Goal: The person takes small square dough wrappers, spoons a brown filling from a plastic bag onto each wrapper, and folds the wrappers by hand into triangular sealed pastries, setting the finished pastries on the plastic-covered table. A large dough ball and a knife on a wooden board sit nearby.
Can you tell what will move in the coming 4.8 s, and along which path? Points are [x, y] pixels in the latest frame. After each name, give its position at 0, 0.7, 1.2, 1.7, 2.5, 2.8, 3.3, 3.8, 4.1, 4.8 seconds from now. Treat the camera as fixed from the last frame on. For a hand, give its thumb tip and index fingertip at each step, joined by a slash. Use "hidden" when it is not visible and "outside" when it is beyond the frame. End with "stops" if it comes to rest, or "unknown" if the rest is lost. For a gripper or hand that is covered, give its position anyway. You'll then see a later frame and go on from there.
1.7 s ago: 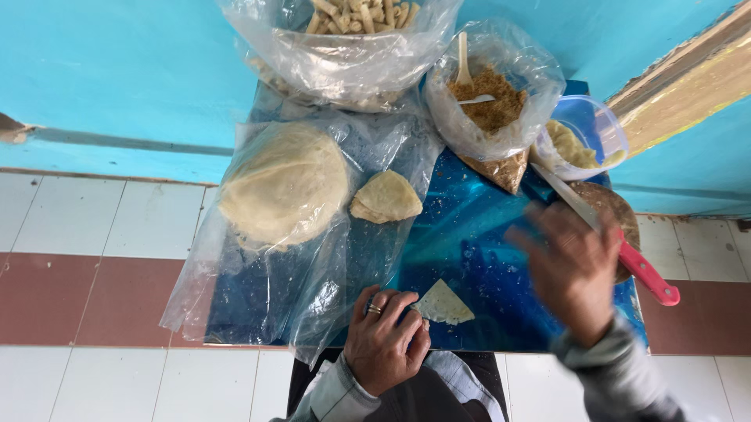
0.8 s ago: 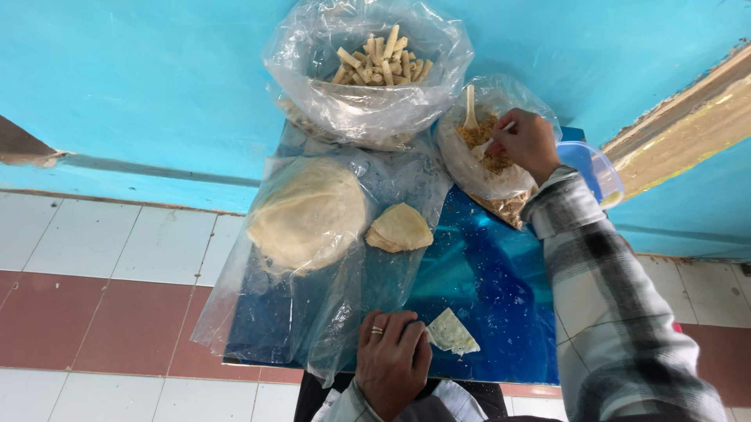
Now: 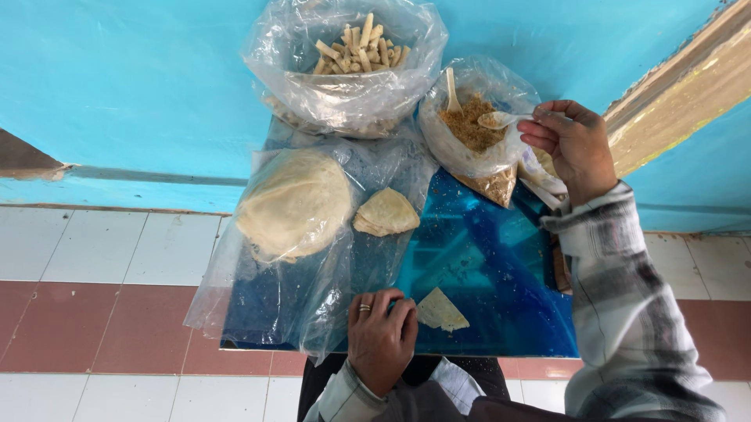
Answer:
small translucent plastic spoon: [507, 120] [466, 308] [461, 318] [466, 317] [460, 118] stops
left hand: [415, 311]/[410, 308] [435, 323]/[426, 294] [435, 322]/[428, 296] [425, 319]/[421, 304] [419, 314]/[418, 316] [428, 322]/[432, 307] [431, 327]/[431, 316] [419, 320]/[429, 310] [424, 311]/[427, 304] [431, 309]/[425, 312]
right hand: [545, 112]/[541, 108] [488, 312]/[486, 302] [484, 323]/[483, 317] [496, 322]/[495, 319] [467, 314]/[476, 308] [464, 328]/[470, 322] [453, 331]/[460, 313] [441, 337]/[443, 313] [443, 317]/[440, 305] [446, 328]/[449, 310]

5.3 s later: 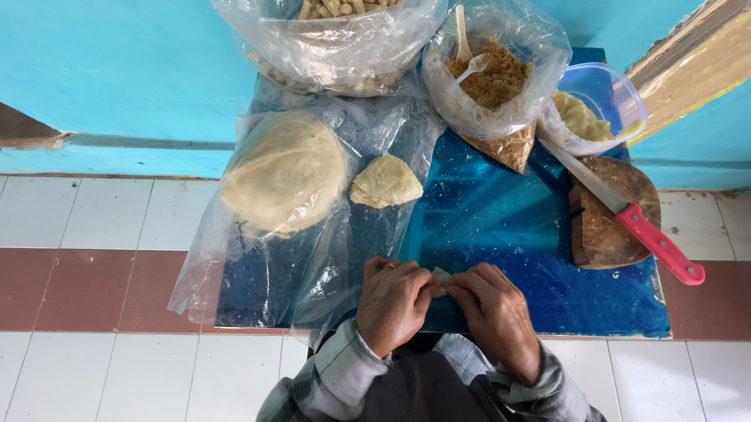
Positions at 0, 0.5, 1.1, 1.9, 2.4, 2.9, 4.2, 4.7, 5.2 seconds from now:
thin dough wrapper: [440, 282] [439, 281] [440, 279] [440, 280] [431, 259] outside hidden hidden hidden
thin dough wrapper: hidden hidden hidden hidden hidden hidden [390, 171] [429, 147] [452, 271]
left hand: [434, 289]/[431, 291] [437, 292]/[434, 291] [438, 286]/[438, 282] [432, 281]/[436, 278] [420, 258]/[426, 240] [395, 243]/[404, 233] [390, 226]/[392, 194] [385, 229]/[392, 199] [436, 282]/[454, 268]
right hand: [451, 288]/[451, 281] [449, 286]/[452, 279] [448, 281]/[450, 274] [449, 287]/[452, 276] [442, 286]/[441, 258] outside [396, 161]/[399, 154] [453, 154]/[440, 137] [467, 298]/[471, 276]

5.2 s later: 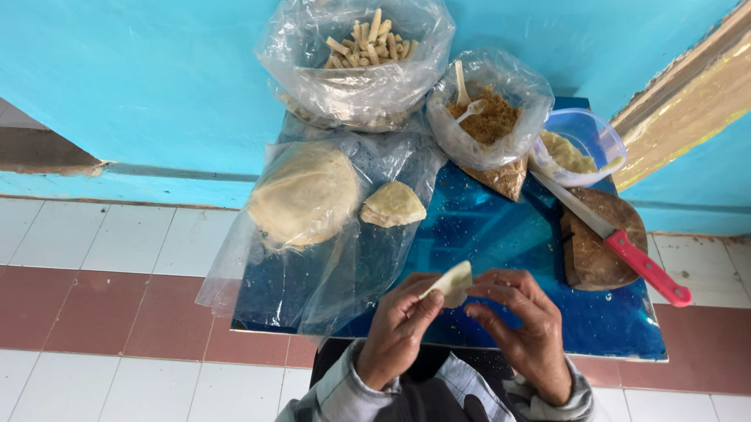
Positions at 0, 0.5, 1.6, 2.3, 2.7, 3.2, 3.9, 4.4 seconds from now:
thin dough wrapper: [452, 285] [465, 345] [480, 267] [473, 285] stops
thin dough wrapper: hidden [459, 336] [415, 247] [376, 269] stops
left hand: [436, 291]/[453, 282] [451, 349]/[451, 338] [397, 247]/[401, 243] [469, 316]/[471, 290] [455, 314]/[457, 298] stops
right hand: [465, 309]/[468, 286] [474, 359]/[482, 347] [480, 280]/[486, 283] [544, 178]/[547, 162] [522, 265]/[495, 239] [528, 278]/[497, 256] [506, 272]/[475, 251] [502, 284]/[467, 262]

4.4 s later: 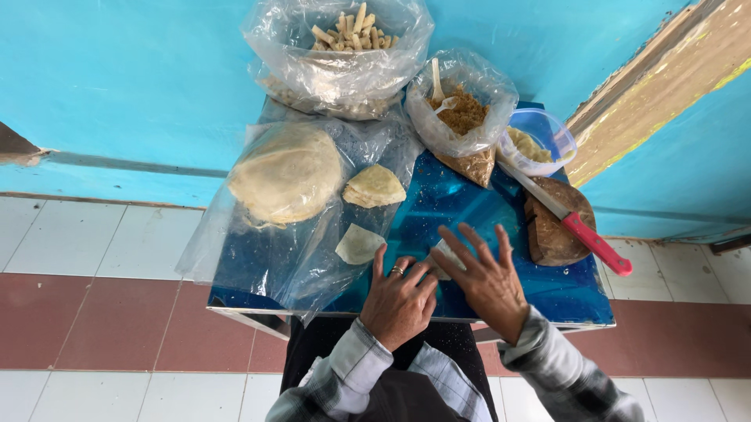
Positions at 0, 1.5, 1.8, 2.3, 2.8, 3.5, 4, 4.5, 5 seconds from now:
small translucent plastic spoon: [445, 105] [453, 103] [472, 87] [481, 225] [474, 259] [501, 231] [477, 170] [458, 121] [458, 121]
left hand: [431, 292]/[433, 276] [435, 305]/[435, 285] [432, 300]/[434, 280] [432, 275]/[433, 262] [443, 277]/[436, 249] [457, 283]/[452, 264] [444, 276]/[443, 271] [424, 270]/[425, 257] [427, 267]/[424, 267]
right hand: [475, 263]/[443, 243] [453, 95]/[454, 96] [493, 80]/[487, 79] [491, 220]/[485, 217] [473, 266]/[470, 257] [510, 239]/[508, 230] [494, 112]/[479, 96] [475, 251]/[479, 244] [462, 276]/[471, 266]

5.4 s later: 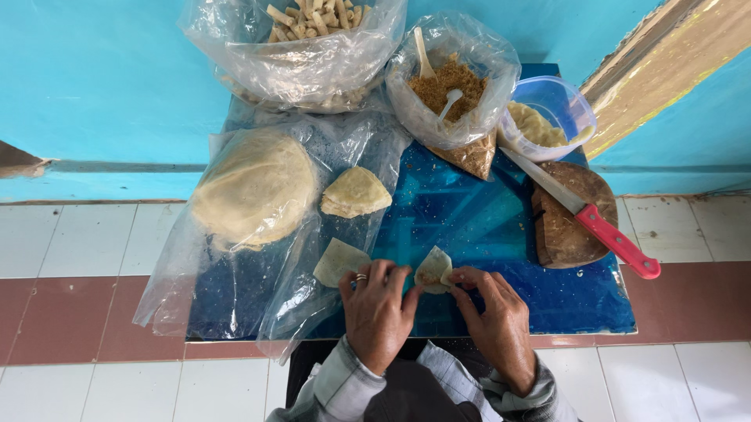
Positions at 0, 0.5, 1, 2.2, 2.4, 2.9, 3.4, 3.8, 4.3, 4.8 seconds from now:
thin dough wrapper: [434, 272] [433, 272] [438, 267] [434, 260] [434, 259] [437, 256] [439, 251] [432, 223] hidden hidden
thin dough wrapper: [339, 264] [339, 264] [339, 264] [339, 264] [339, 264] [339, 264] [339, 264] [343, 262] [348, 260] [426, 297]
left hand: [418, 287]/[408, 271] [417, 281]/[414, 270] [432, 296]/[436, 267] [429, 276]/[430, 264] [430, 266]/[428, 266] [432, 267]/[432, 260] [427, 257]/[432, 250] [367, 258]/[369, 241] [356, 276]/[351, 275] [413, 295]/[418, 276]
right hand: [454, 290]/[458, 273] [452, 290]/[455, 275] [447, 296]/[443, 274] [440, 264]/[440, 254] [442, 262]/[447, 249] [443, 257]/[447, 250] [452, 264]/[445, 246] [436, 237]/[433, 208] [376, 114]/[368, 91] [448, 274]/[437, 273]

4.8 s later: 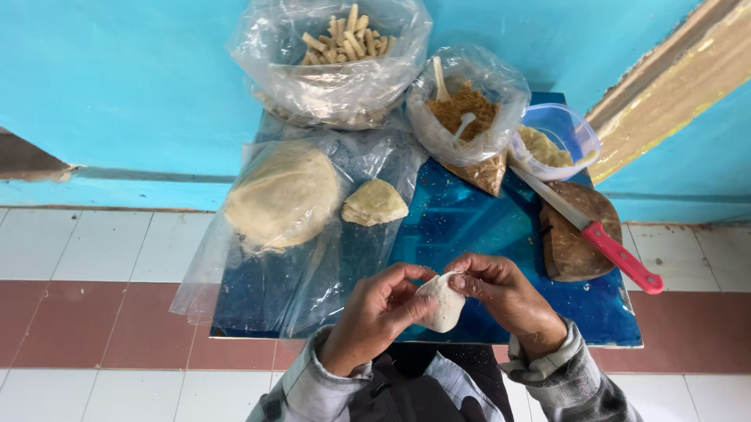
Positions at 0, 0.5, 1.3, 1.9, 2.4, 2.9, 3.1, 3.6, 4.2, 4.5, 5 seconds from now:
small translucent plastic spoon: [464, 125] [464, 125] [464, 125] [464, 125] [464, 125] [464, 125] [464, 125] [471, 100] [495, 93] [502, 92] [500, 154]
thin dough wrapper: [440, 302] [447, 272] [449, 282] stops
left hand: [429, 298]/[434, 281] [436, 291]/[444, 284] [441, 314]/[444, 300] [440, 314]/[440, 301] [439, 315]/[440, 301] [437, 316]/[439, 303] [437, 315]/[439, 301] [439, 316]/[439, 304] [434, 310]/[437, 300] [435, 310]/[437, 299] [422, 296]/[428, 282]
right hand: [461, 283]/[450, 281] [482, 285]/[464, 274] [532, 241]/[505, 220] [482, 280]/[451, 260] [477, 281]/[445, 264] [497, 270]/[495, 241] [483, 128]/[464, 117] [465, 103]/[475, 108] [499, 82]/[498, 84] [510, 81]/[508, 81] [513, 147]/[506, 146]

